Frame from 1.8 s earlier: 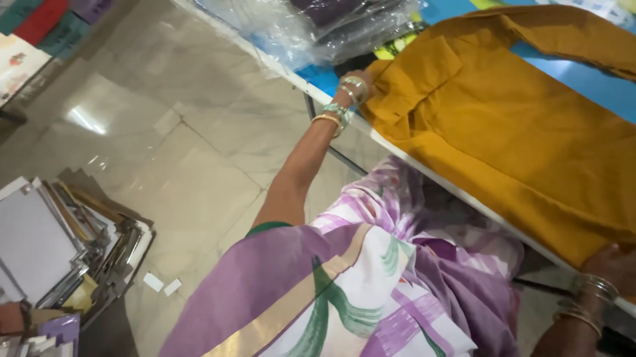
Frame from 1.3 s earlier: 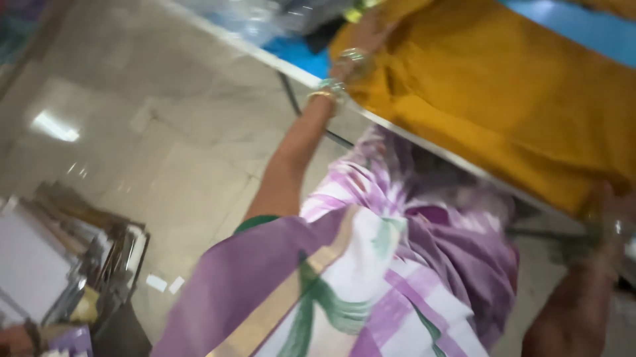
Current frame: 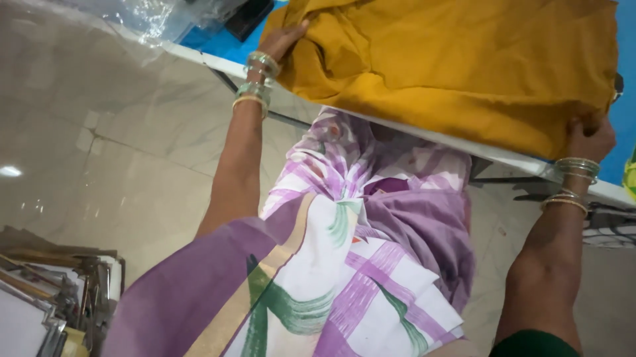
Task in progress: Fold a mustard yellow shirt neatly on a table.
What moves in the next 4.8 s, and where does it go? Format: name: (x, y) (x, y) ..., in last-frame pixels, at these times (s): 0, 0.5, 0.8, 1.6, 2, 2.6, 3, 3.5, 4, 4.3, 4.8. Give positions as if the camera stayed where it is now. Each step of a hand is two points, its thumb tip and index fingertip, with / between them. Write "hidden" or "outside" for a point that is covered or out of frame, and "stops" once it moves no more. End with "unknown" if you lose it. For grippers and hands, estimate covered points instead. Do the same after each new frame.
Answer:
mustard yellow shirt: (447, 60) (435, 72) (433, 67) (436, 71) (435, 70) (433, 67) (444, 71) (438, 81) stops
left hand: (307, 27)/(297, 40) (303, 57)/(287, 46) (293, 28)/(275, 40) (286, 56)/(271, 47) (280, 38)/(271, 39) (276, 41)/(270, 30) (295, 59)/(288, 46) (389, 111)/(388, 81) (357, 92)/(345, 60) (346, 90)/(331, 56) (331, 76)/(320, 50)
right hand: (577, 124)/(585, 114) (561, 132)/(569, 131) (573, 123)/(578, 127) (574, 130)/(579, 139) (580, 129)/(584, 143) (583, 130)/(579, 142) (569, 126)/(606, 127) (423, 112)/(455, 95) (545, 134)/(579, 131) (547, 141)/(582, 140) (549, 124)/(573, 123)

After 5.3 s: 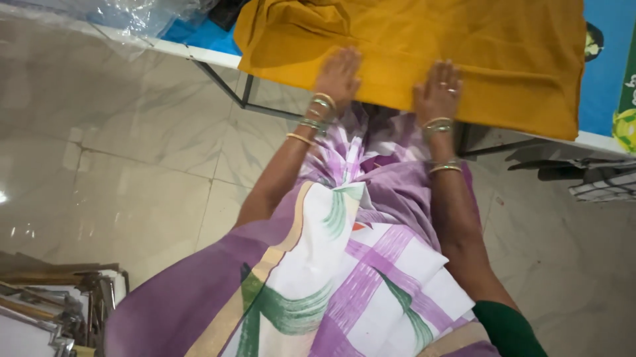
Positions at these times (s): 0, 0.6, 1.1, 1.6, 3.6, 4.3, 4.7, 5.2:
mustard yellow shirt: (417, 50) (417, 50) (417, 50) (417, 50) (383, 43) (396, 49) (387, 47) (393, 46)
left hand: (360, 80)/(359, 52) (297, 62)/(279, 34) (290, 69)/(271, 40) (286, 74)/(273, 51) (312, 60)/(310, 40) (299, 66)/(302, 48) (293, 78)/(295, 63) (267, 77)/(267, 70)
right hand: (418, 85)/(439, 61) (505, 99)/(536, 87) (503, 102)/(536, 90) (497, 109)/(526, 98) unknown

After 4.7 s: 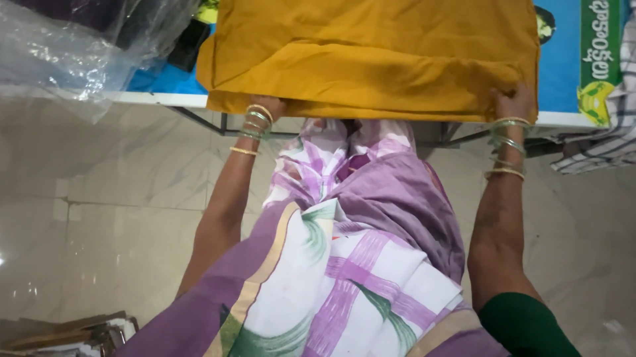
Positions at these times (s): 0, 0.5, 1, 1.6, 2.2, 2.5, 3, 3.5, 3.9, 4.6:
mustard yellow shirt: (373, 55) (378, 56) (377, 59) (385, 55) stops
left hand: (285, 98)/(284, 83) (261, 102)/(260, 96) (222, 119)/(223, 112) (336, 96)/(328, 64) (311, 89)/(288, 57) (290, 87)/(269, 59) (368, 90)/(362, 60) (295, 75)/(278, 48) (264, 83)/(251, 61) (362, 111)/(361, 85)
right hand: (491, 91)/(510, 85) (507, 98)/(533, 87) (512, 104)/(536, 91) (346, 94)/(362, 64) (484, 82)/(512, 61) (493, 81)/(520, 63) (374, 93)/(384, 64) (461, 80)/(489, 58) (485, 90)/(514, 75) (369, 112)/(374, 86)

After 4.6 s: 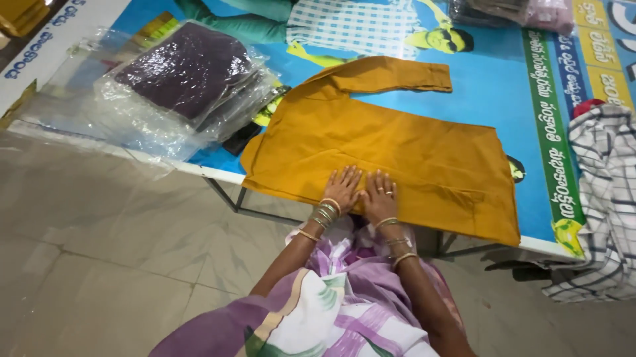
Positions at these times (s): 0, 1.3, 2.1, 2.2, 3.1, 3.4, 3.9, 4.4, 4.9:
left hand: (358, 191)/(359, 169) (340, 168)/(337, 148) (300, 156)/(291, 133) (300, 156)/(290, 133) (358, 177)/(357, 153) (319, 160)/(310, 135) (304, 156)/(293, 134) (300, 157)/(291, 135) (291, 172)/(282, 149)
right hand: (364, 192)/(371, 172) (387, 178)/(401, 159) (445, 178)/(464, 165) (452, 178)/(472, 167) (367, 179)/(383, 158) (400, 171)/(422, 155) (453, 178)/(472, 166) (467, 184)/(487, 171) (456, 191)/(480, 178)

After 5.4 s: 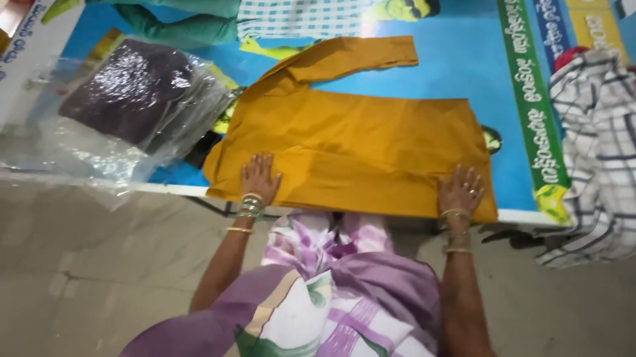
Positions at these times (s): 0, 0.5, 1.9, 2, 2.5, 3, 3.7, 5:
mustard yellow shirt: (353, 149) (353, 149) (342, 148) (333, 150) (336, 155) (341, 154) (350, 162) (347, 155)
right hand: (441, 178)/(461, 163) (437, 174)/(454, 161) (465, 117)/(465, 112) (464, 128)/(464, 128) (456, 169)/(452, 163) (456, 160)/(461, 152) (413, 153)/(442, 146) (454, 156)/(481, 150)

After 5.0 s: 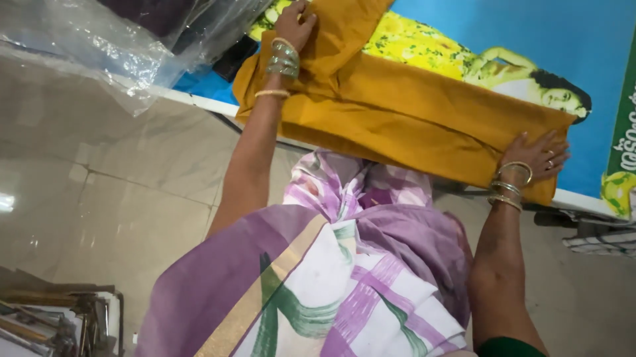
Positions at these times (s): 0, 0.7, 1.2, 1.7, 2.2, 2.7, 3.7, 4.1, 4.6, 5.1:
mustard yellow shirt: (402, 109) (403, 120) (401, 114) (398, 110) (406, 111) (400, 113) (397, 123) (387, 119) (396, 113) (399, 113)
left hand: (313, 17)/(304, 13) (316, 113)/(326, 108) (312, 86)/(312, 81) (308, 63)/(323, 83) (313, 88)/(306, 83) (391, 117)/(382, 91) (444, 117)/(440, 102) (412, 132)/(425, 114) (308, 111)/(301, 85) (319, 98)/(302, 65)
right hand: (523, 131)/(560, 129) (473, 128)/(483, 109) (376, 164)/(347, 153) (414, 132)/(427, 99) (502, 73)/(525, 60) (397, 74)/(412, 51) (495, 143)/(526, 141) (485, 150)/(526, 134) (504, 157)/(512, 127) (509, 161)/(532, 135)

